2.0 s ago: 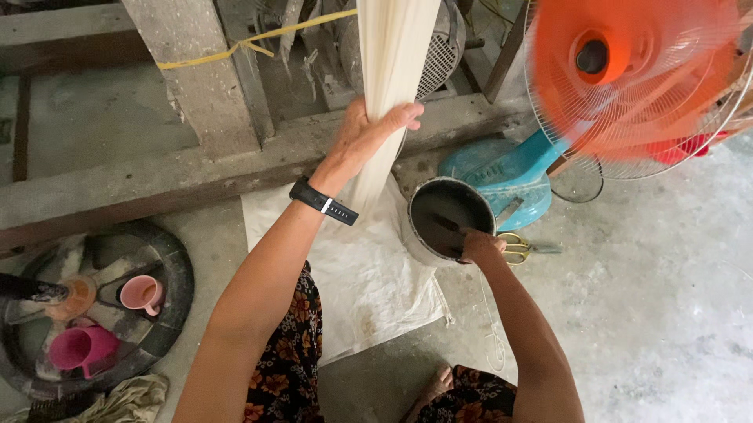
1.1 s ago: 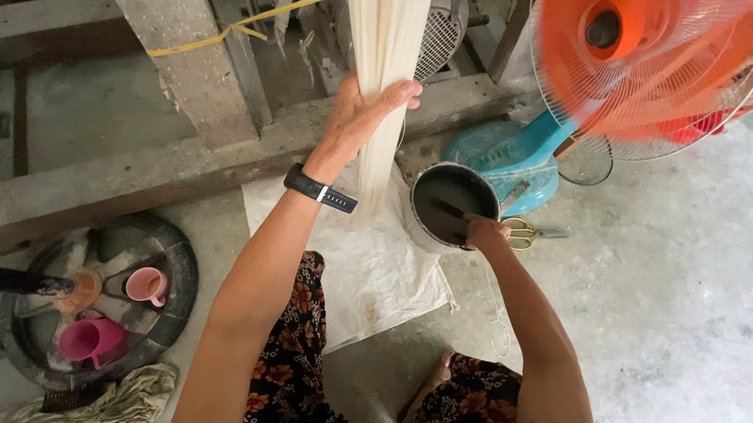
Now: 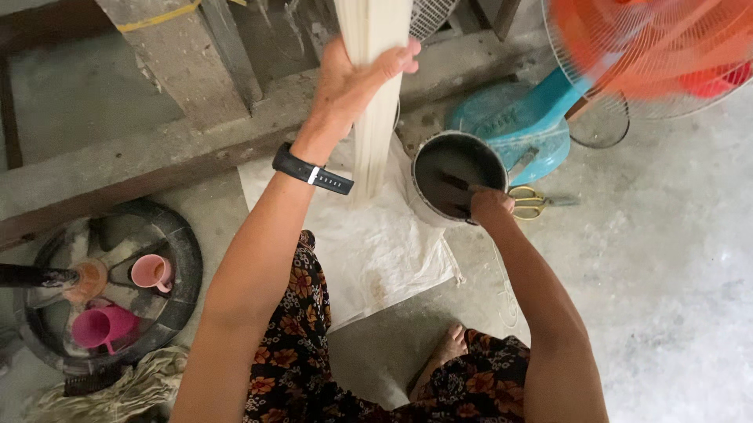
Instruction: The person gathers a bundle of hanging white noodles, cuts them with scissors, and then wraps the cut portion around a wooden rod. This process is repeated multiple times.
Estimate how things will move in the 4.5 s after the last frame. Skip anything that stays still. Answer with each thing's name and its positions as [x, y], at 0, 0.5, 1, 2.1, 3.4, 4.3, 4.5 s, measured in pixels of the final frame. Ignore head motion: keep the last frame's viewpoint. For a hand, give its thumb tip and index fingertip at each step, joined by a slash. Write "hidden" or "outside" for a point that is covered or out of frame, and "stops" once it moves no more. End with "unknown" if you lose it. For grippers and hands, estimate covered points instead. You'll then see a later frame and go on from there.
black scissors: [466, 213] [465, 214] [465, 213] [465, 213] [464, 215] [488, 161] [461, 134]
bundle of white noodles: [374, 88] [376, 86] [373, 90] [374, 89] [370, 102] [321, 80] [332, 71]
left hand: [409, 53]/[412, 43] [408, 48]/[414, 43] [409, 57]/[409, 46] [407, 55]/[409, 52] [406, 67]/[406, 53] [352, 101]/[350, 90] [358, 107]/[357, 92]
right hand: [473, 218]/[471, 195] [466, 227]/[478, 212] [464, 225]/[477, 207] [463, 227]/[476, 203] [464, 227]/[474, 200] [507, 193]/[504, 178] [477, 199]/[495, 142]

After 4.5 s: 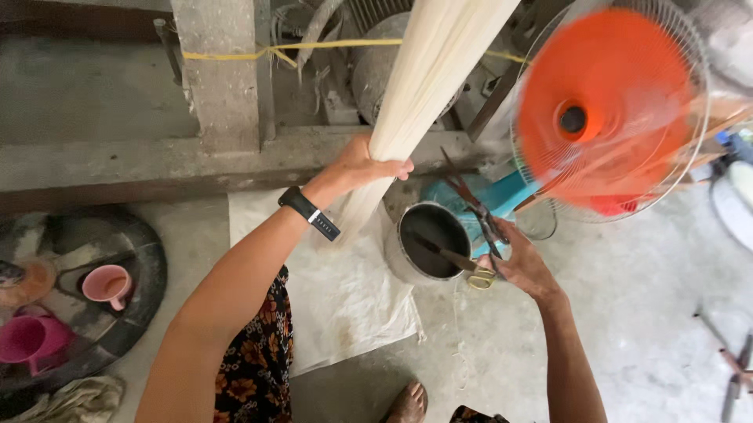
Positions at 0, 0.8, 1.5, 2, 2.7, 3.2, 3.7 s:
black scissors: [476, 208] [435, 175] [398, 169] [400, 172] [422, 249] [379, 348] [379, 348]
bundle of white noodles: [392, 141] [381, 151] [378, 164] [362, 180] [366, 200] [431, 222] [464, 280]
left hand: [408, 172]/[404, 160] [399, 178]/[396, 163] [394, 182]/[402, 166] [393, 193]/[385, 194] [393, 214]/[391, 207] [455, 245]/[452, 235] [512, 299]/[526, 277]
right hand: [472, 261]/[488, 219] [458, 230]/[476, 179] [422, 208]/[447, 169] [416, 207]/[446, 182] [406, 277]/[431, 280] [404, 320]/[416, 305] [461, 286]/[459, 269]

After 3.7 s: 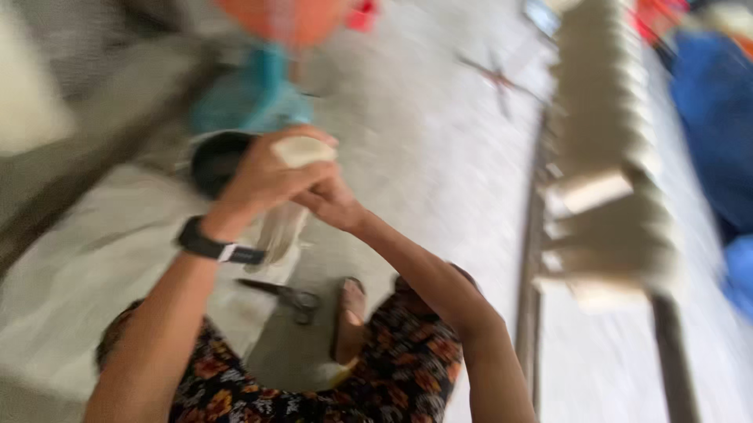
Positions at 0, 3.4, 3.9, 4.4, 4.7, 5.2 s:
bundle of white noodles: [26, 88] [26, 88] [26, 88] outside outside outside
left hand: [338, 177]/[337, 150] [244, 168]/[237, 148] [52, 164]/[40, 154] [48, 59]/outside [85, 91]/[52, 51] [101, 127]/[55, 82]

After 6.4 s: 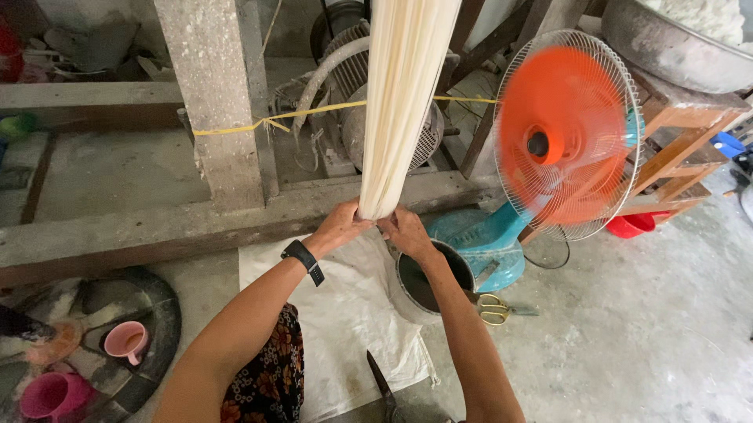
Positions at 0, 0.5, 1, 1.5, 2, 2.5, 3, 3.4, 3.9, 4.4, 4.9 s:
bundle of white noodles: [400, 108] [400, 116] [400, 121] [401, 124] [398, 126] [397, 128] [395, 130] [396, 133] [394, 136] [394, 138] [389, 143]
left hand: [375, 221]/[372, 205] [373, 224]/[369, 212] [372, 227]/[369, 215] [372, 230]/[369, 220] [371, 234]/[366, 227] [371, 236]/[365, 229] [369, 239]/[362, 231] [371, 241]/[362, 234] stops
right hand: [375, 221]/[384, 219] [376, 221]/[386, 222] [378, 227]/[389, 226] [378, 227]/[388, 227] [379, 229]/[389, 229] [379, 231]/[389, 230] [378, 233]/[389, 231] [377, 236]/[389, 236] [375, 235]/[391, 240] [375, 240]/[390, 248] [376, 242]/[387, 244]

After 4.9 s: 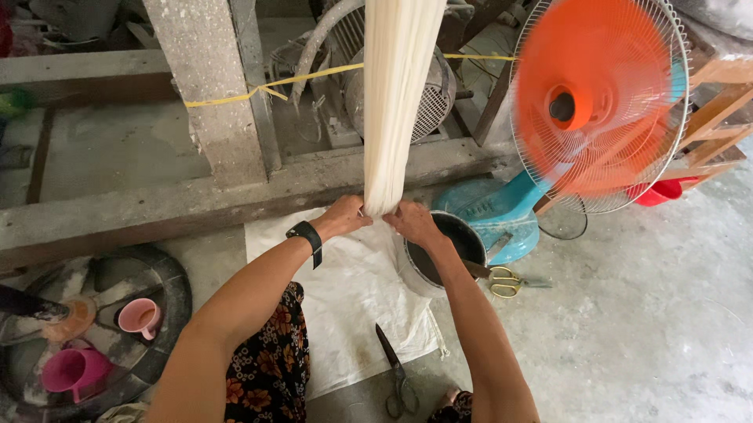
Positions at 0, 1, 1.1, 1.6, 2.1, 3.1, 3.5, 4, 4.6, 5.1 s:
bundle of white noodles: [394, 108] [397, 110] [395, 111] [396, 113] [391, 114] [394, 118] [387, 119] [388, 122] [395, 123] [387, 126]
left hand: [372, 218]/[372, 210] [370, 225]/[367, 217] [370, 225]/[368, 217] [370, 227]/[366, 221] [369, 232]/[363, 226] [370, 238]/[361, 232] [369, 238]/[360, 232] stops
right hand: [381, 215]/[394, 217] [381, 223]/[393, 231] [381, 222]/[393, 230] [380, 224]/[393, 227] [382, 227]/[395, 229] [382, 231]/[398, 232] stops

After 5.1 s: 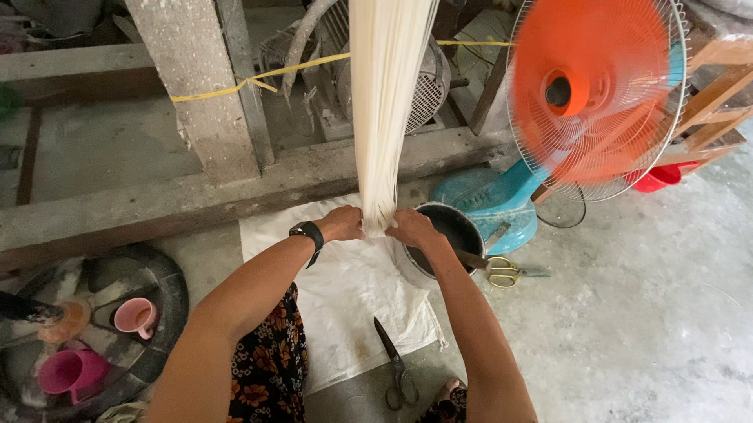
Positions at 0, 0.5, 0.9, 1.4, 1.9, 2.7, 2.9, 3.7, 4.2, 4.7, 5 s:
bundle of white noodles: [382, 118] [384, 118] [383, 119] [382, 119] [383, 120] [368, 111] [361, 107] [358, 111] stops
left hand: [364, 237]/[357, 231] [364, 242]/[361, 231] [363, 242]/[358, 232] [363, 244]/[358, 230] [361, 244]/[360, 230] [354, 240]/[358, 216] [355, 238]/[360, 214] [358, 239]/[364, 215] [356, 240]/[361, 217] stops
right hand: [382, 230]/[396, 225] [383, 232]/[394, 224] [382, 235]/[393, 226] [384, 237]/[394, 227] [384, 237]/[393, 230] [388, 236]/[393, 232] [391, 235]/[396, 230] [395, 238]/[397, 231] stops

